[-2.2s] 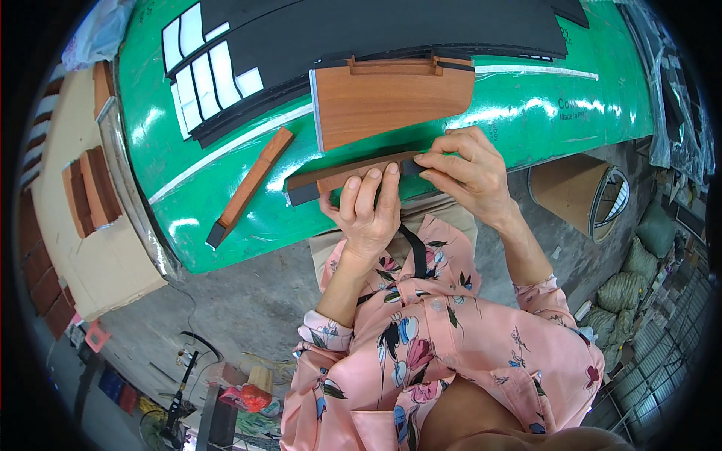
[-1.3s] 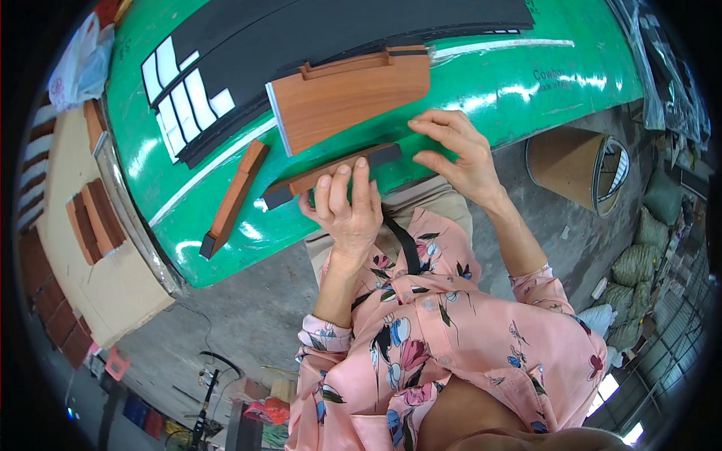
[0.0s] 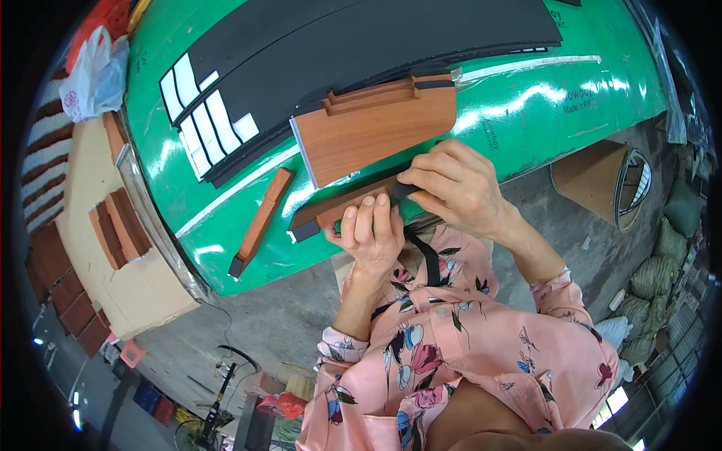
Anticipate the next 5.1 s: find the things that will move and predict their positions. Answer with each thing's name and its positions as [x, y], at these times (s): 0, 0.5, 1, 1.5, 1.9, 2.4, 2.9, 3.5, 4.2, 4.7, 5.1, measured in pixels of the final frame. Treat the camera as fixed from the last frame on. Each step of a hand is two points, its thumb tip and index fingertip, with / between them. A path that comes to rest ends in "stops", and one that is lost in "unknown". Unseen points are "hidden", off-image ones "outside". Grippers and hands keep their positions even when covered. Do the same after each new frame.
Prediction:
wooden furniture leg: [352, 203] [348, 203] [348, 203] [352, 199] [347, 203] [352, 199] [352, 202] [354, 193] [366, 197] [382, 167] [384, 172]
wooden furniture leg: [262, 221] [262, 221] [262, 221] [262, 221] [262, 221] [262, 221] [262, 221] [262, 221] [262, 221] [263, 206] [353, 239]
small black adhesive pad: [404, 188] [397, 191] [401, 189] [398, 189] [396, 189] [403, 182] [405, 184] [406, 170] [418, 171] [435, 132] [437, 143]
left hand: [393, 208]/[384, 196] [390, 202]/[392, 188] [390, 200]/[394, 188] [389, 201]/[396, 189] [390, 201]/[395, 188] [386, 194]/[385, 180] [383, 192]/[389, 177] [383, 191]/[388, 179] [355, 247]/[346, 251] [258, 237]/[236, 232] [320, 259]/[301, 245]

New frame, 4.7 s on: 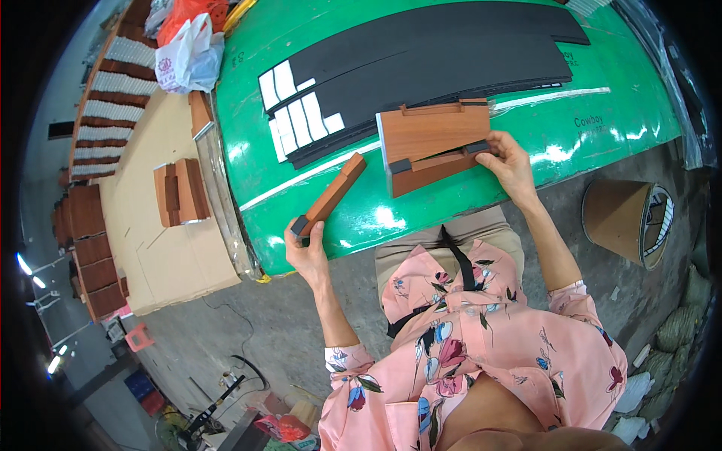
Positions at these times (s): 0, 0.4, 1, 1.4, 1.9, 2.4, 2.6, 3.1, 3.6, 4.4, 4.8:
wooden furniture leg: [331, 195] [405, 229] [441, 195] [443, 194] [448, 198] [429, 200] [421, 196] [421, 203] [415, 208] stops
small black adhesive pad: hidden hidden [303, 73] [303, 73] [306, 71] [490, 138] [486, 193] [473, 191] [455, 194] stops
left hand: [318, 224]/[299, 216] [372, 249]/[358, 232] [410, 217]/[399, 200] [405, 220]/[401, 201] [410, 222]/[405, 203] [390, 216]/[381, 202] [390, 220]/[375, 199] [449, 219]/[437, 198] [442, 218]/[444, 205] stops
right hand: [477, 157]/[479, 138] [505, 155]/[508, 137] [328, 84]/[324, 77] [320, 78]/[321, 72] [311, 62]/[315, 65] [494, 144]/[475, 130] [491, 200]/[481, 186] [478, 198]/[475, 180] [469, 204]/[464, 190] unknown

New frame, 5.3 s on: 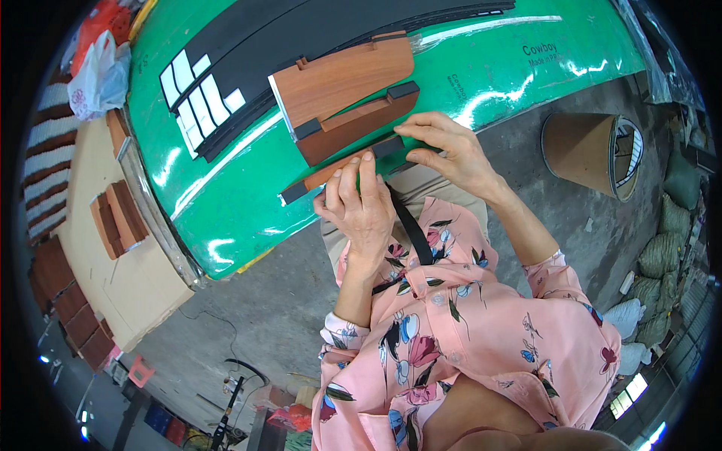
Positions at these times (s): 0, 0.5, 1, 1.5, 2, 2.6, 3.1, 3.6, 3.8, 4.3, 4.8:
wooden furniture leg: [357, 125] [357, 125] [357, 125] [357, 125] [357, 125] [357, 125] [357, 125] [357, 125] [357, 125] [357, 125] [353, 101]
wooden furniture leg: [340, 168] [341, 173] [345, 173] [351, 187] [350, 191] [351, 191] [350, 191] [343, 187] [339, 177] [369, 132] [363, 128]
small black adhesive pad: [403, 89] [403, 89] [403, 89] [403, 89] [403, 89] [403, 89] [403, 89] [403, 89] [403, 89] [403, 89] [405, 73]
small black adhesive pad: [388, 145] [391, 150] [393, 151] [398, 163] [398, 167] [400, 167] [400, 167] [389, 162] [383, 152] [416, 106] [421, 82]
left hand: [375, 179]/[367, 155] [372, 179]/[376, 157] [374, 177]/[379, 157] [379, 185]/[390, 173] [383, 184]/[392, 175] [383, 184]/[393, 174] [383, 184]/[393, 175] [381, 183]/[389, 175] [376, 187]/[383, 175] [325, 167]/[298, 148] [319, 155]/[280, 129]
right hand: [409, 161]/[399, 131] [401, 161]/[397, 137] [407, 160]/[405, 139] [409, 169]/[410, 147] [413, 174]/[411, 154] [415, 171]/[413, 153] [414, 174]/[411, 155] [414, 177]/[390, 157] [405, 170]/[390, 150] [426, 118]/[432, 81] [423, 97]/[420, 63]

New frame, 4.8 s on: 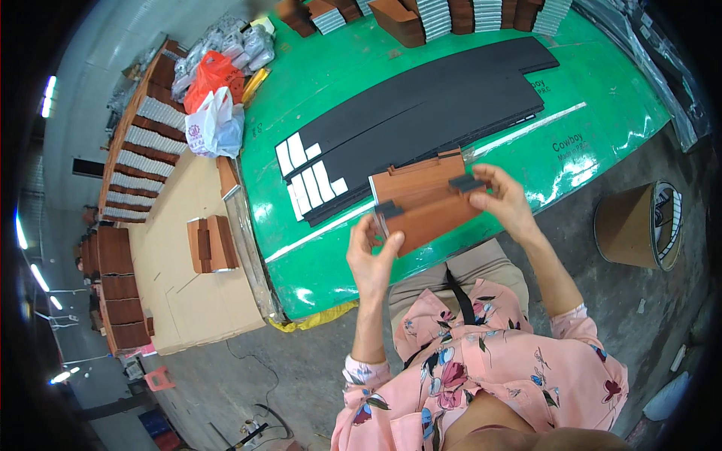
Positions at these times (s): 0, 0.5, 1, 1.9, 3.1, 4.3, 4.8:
stack of wooden furniture legs: [417, 178] [434, 184] [438, 216] [435, 221] [455, 210] [436, 218] [392, 165]
left hand: [397, 236]/[372, 213] [396, 192]/[378, 173] [430, 275]/[378, 201] [430, 264]/[376, 201] [433, 243]/[403, 200] [350, 227]/[355, 189] [413, 196]/[401, 174]
right hand: [473, 197]/[472, 170] [469, 166]/[469, 144] [480, 226]/[477, 164] [446, 208]/[452, 160] [384, 235]/[394, 182] [481, 245]/[463, 202] [444, 208]/[445, 159]

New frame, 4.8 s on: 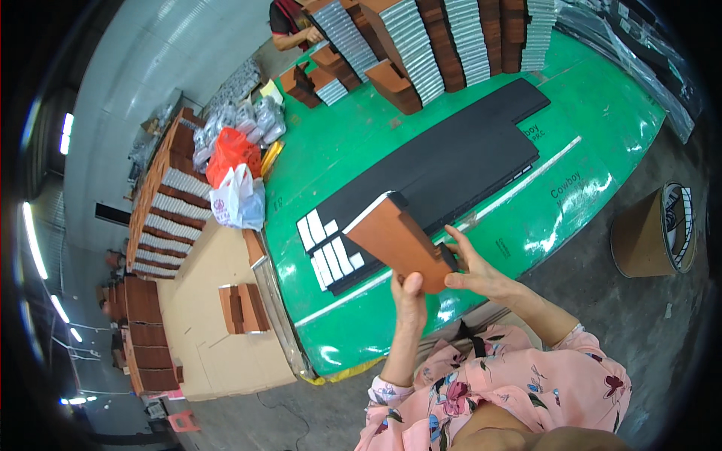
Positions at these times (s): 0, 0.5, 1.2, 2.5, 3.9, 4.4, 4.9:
stack of wooden furniture legs: [399, 242] [359, 86] [377, 62] [385, 71] stops
small stack of wooden legs: [253, 308] [253, 308] [253, 308] [253, 308] [256, 306] [254, 300] [277, 301]
left hand: [418, 273]/[409, 247] [346, 94]/[360, 100] [365, 56]/[373, 79] [354, 85]/[363, 90] [259, 314]/[264, 323] [256, 305]/[259, 313] [278, 322]/[279, 317]
right hand: [444, 282]/[447, 229] [521, 225]/[513, 213] [530, 211]/[521, 206] [537, 215]/[527, 211] [525, 225]/[512, 209] stops

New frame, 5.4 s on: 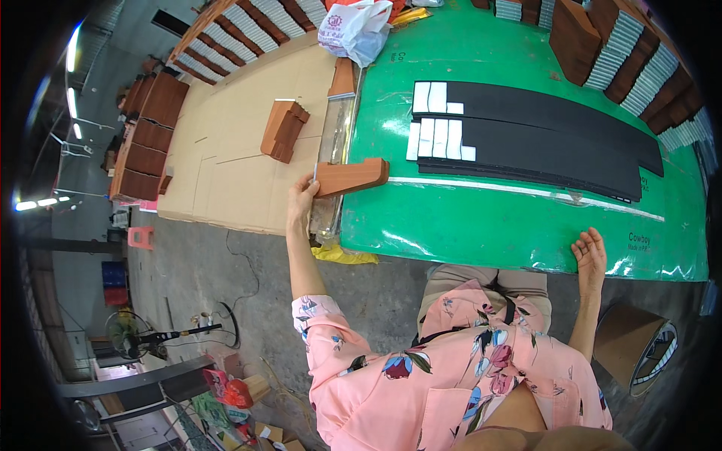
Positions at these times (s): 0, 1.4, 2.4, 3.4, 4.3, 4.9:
small black adhesive pad: hidden [470, 136] [477, 137] [488, 138] [513, 198] [504, 198]
left hand: [322, 181]/[320, 174] [485, 221]/[493, 203] [476, 181]/[477, 163] [466, 180]/[471, 164] [503, 215]/[495, 201] [505, 217]/[498, 205]
right hand: [593, 243]/[589, 228] [535, 185]/[532, 163] [486, 156]/[486, 152] [485, 132]/[487, 142] [515, 218]/[517, 202] [511, 219]/[511, 202]

